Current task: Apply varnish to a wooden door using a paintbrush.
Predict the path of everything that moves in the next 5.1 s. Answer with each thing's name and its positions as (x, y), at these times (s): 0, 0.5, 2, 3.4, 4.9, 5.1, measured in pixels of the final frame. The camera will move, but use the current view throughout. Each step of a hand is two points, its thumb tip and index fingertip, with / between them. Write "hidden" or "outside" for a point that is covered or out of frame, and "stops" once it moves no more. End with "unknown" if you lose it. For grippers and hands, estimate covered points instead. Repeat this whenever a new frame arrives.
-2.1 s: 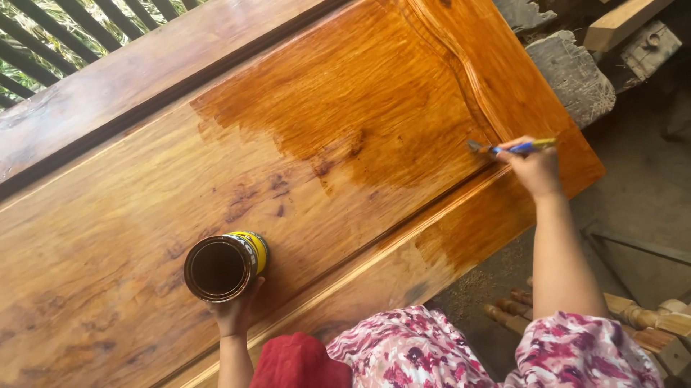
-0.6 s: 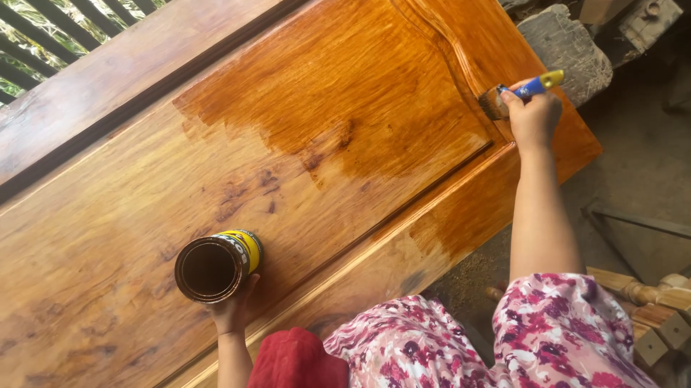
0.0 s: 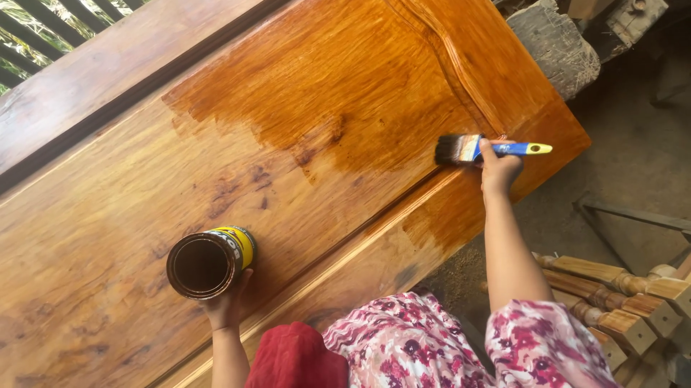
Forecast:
open yellow varnish can: (211, 262) (210, 261) (203, 269) (193, 319) (195, 304) (164, 321)
blue and yellow handled paintbrush: (489, 150) (446, 154) (363, 192) (191, 339) (230, 285) (291, 252)
left hand: (249, 271)/(213, 256) (249, 270)/(211, 255) (244, 276)/(202, 262) (234, 325)/(157, 324) (223, 312)/(149, 316) (200, 327)/(123, 333)
right hand: (485, 139)/(491, 142) (434, 150)/(439, 152) (353, 186)/(354, 189) (195, 345)/(194, 335) (227, 293)/(232, 283) (289, 246)/(294, 246)

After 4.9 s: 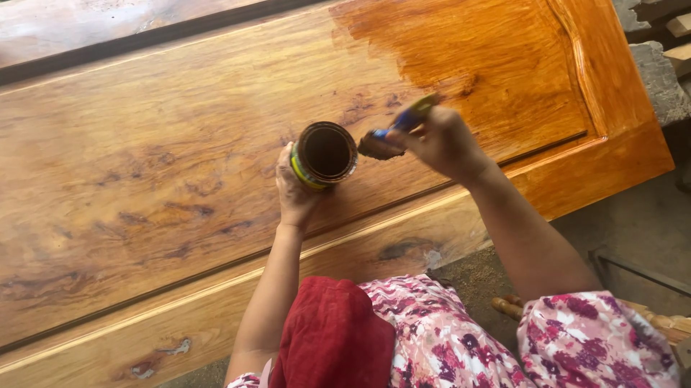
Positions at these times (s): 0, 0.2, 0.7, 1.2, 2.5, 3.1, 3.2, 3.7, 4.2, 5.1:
open yellow varnish can: (324, 156) (294, 161) (218, 209) (218, 210) (213, 207) (214, 208) (214, 209) (217, 209) stops
blue and yellow handled paintbrush: (397, 128) (439, 132) (495, 149) (391, 188) (428, 185) (441, 193) (418, 205) (523, 149) (430, 197) (459, 176)
left hand: (337, 177)/(291, 147) (318, 180)/(261, 155) (258, 222)/(193, 206) (258, 225)/(221, 204) (257, 225)/(219, 201) (258, 225)/(216, 202) (258, 224)/(216, 202) (260, 224)/(220, 201) stops
right hand: (393, 134)/(398, 128) (442, 124)/(443, 128) (497, 144)/(499, 150) (387, 189)/(392, 185) (428, 180)/(433, 182) (442, 186)/(448, 195) (420, 196)/(428, 205) (531, 140)/(534, 150) (430, 188)/(435, 196) (459, 167)/(462, 175)

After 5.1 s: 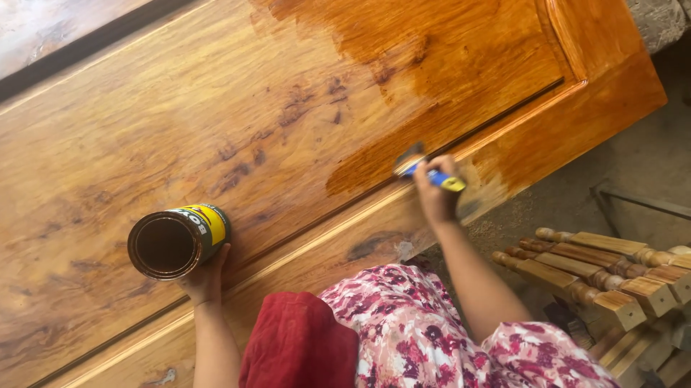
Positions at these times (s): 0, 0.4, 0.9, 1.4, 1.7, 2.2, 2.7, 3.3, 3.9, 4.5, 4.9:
open yellow varnish can: (178, 240) (181, 240) (183, 241) (186, 239) (180, 246) (202, 214) (219, 200) (218, 184) stops
blue and yellow handled paintbrush: (426, 171) (420, 172) (467, 157) (376, 168) (445, 111) (332, 180) (459, 78) (280, 134) (192, 198) (192, 165) (265, 120)
left hand: (229, 247)/(181, 233) (231, 246)/(181, 233) (235, 246)/(189, 232) (236, 246)/(185, 231) (231, 252)/(182, 235) (249, 225)/(207, 209) (257, 205)/(190, 197) (244, 186)/(172, 190) (241, 189)/(177, 192) (248, 190)/(174, 194) (249, 191)/(170, 195)
right hand: (425, 161)/(429, 169) (421, 163)/(425, 168) (470, 143)/(471, 152) (370, 165)/(378, 166) (441, 103)/(446, 102) (331, 176)/(333, 175) (449, 72)/(453, 73) (262, 132)/(273, 127) (193, 211)/(183, 196) (181, 172)/(189, 155) (261, 113)/(270, 110)

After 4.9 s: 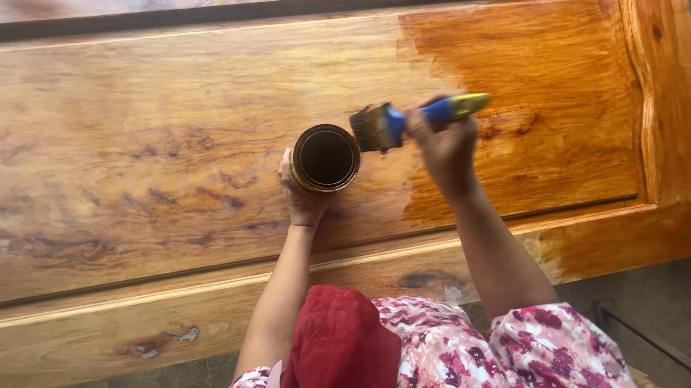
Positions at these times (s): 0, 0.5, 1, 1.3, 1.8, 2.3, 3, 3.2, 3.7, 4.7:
open yellow varnish can: (325, 158) (321, 157) (312, 163) (314, 160) (280, 156) (280, 156) (279, 152) stops
blue and yellow handled paintbrush: (415, 120) (454, 155) (580, 132) (496, 133) (485, 147) (485, 164) (577, 173) (470, 188) (536, 105) (481, 103)
left hand: (343, 177)/(287, 154) (343, 176)/(292, 154) (341, 181)/(293, 159) (342, 178)/(301, 156) (316, 179)/(280, 151) (318, 177)/(284, 151) (316, 174)/(282, 149) (317, 171)/(282, 148) (314, 173)/(279, 147) (312, 173)/(274, 145)
right hand: (415, 113)/(422, 114) (464, 145)/(474, 143) (575, 126)/(589, 125) (490, 132)/(494, 132) (485, 144)/(492, 145) (478, 165)/(485, 165) (568, 169)/(576, 172) (464, 187)/(470, 189) (535, 99)/(548, 99) (482, 95)/(491, 92)

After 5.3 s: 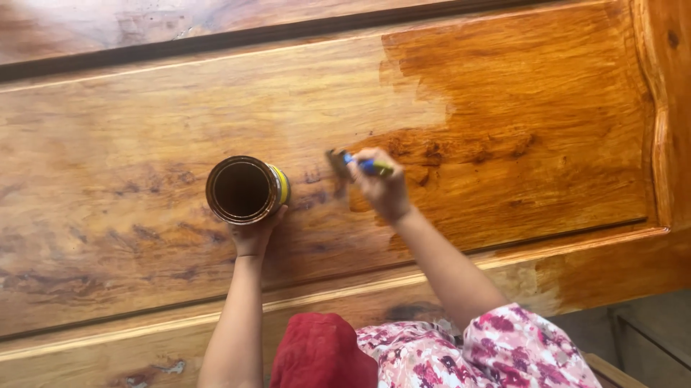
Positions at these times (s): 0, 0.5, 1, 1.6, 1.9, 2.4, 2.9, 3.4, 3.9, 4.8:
open yellow varnish can: (246, 190) (242, 148) (238, 146) (239, 143) (237, 144) (227, 145) (213, 142) (241, 133) (237, 156) (163, 163)
blue and yellow handled paintbrush: (357, 165) (431, 112) (461, 110) (372, 116) (263, 120) (210, 143) (181, 131) (209, 119) (214, 158) (323, 111)
left hand: (286, 209)/(249, 186) (278, 162)/(215, 152) (274, 158)/(209, 151) (269, 154)/(203, 146) (270, 156)/(200, 145) (263, 157)/(197, 142) (253, 156)/(183, 141) (266, 160)/(196, 142) (253, 179)/(189, 153) (191, 195)/(120, 168)
right hand: (358, 159)/(361, 158) (426, 111)/(429, 107) (459, 100)/(465, 98) (361, 113)/(369, 108) (249, 123)/(256, 113) (199, 150)/(199, 137) (178, 139)/(178, 126) (203, 118)/(209, 108) (210, 155)/(215, 147) (347, 98)/(343, 106)

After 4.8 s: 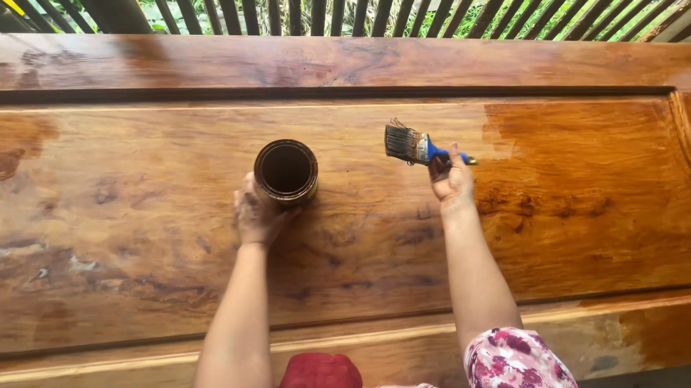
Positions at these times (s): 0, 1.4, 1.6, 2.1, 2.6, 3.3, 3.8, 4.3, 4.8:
blue and yellow handled paintbrush: (429, 151) (358, 114) (386, 110) (456, 112) (454, 139) (443, 147) (492, 104) (468, 102) (511, 83)
right hand: (455, 143)/(448, 149) (359, 110)/(360, 110) (386, 106)/(393, 102) (451, 108)/(456, 105) (454, 134)/(459, 135) (442, 143)/(446, 143) (491, 101)/(491, 100) (469, 95)/(469, 98) (509, 79)/(513, 76)

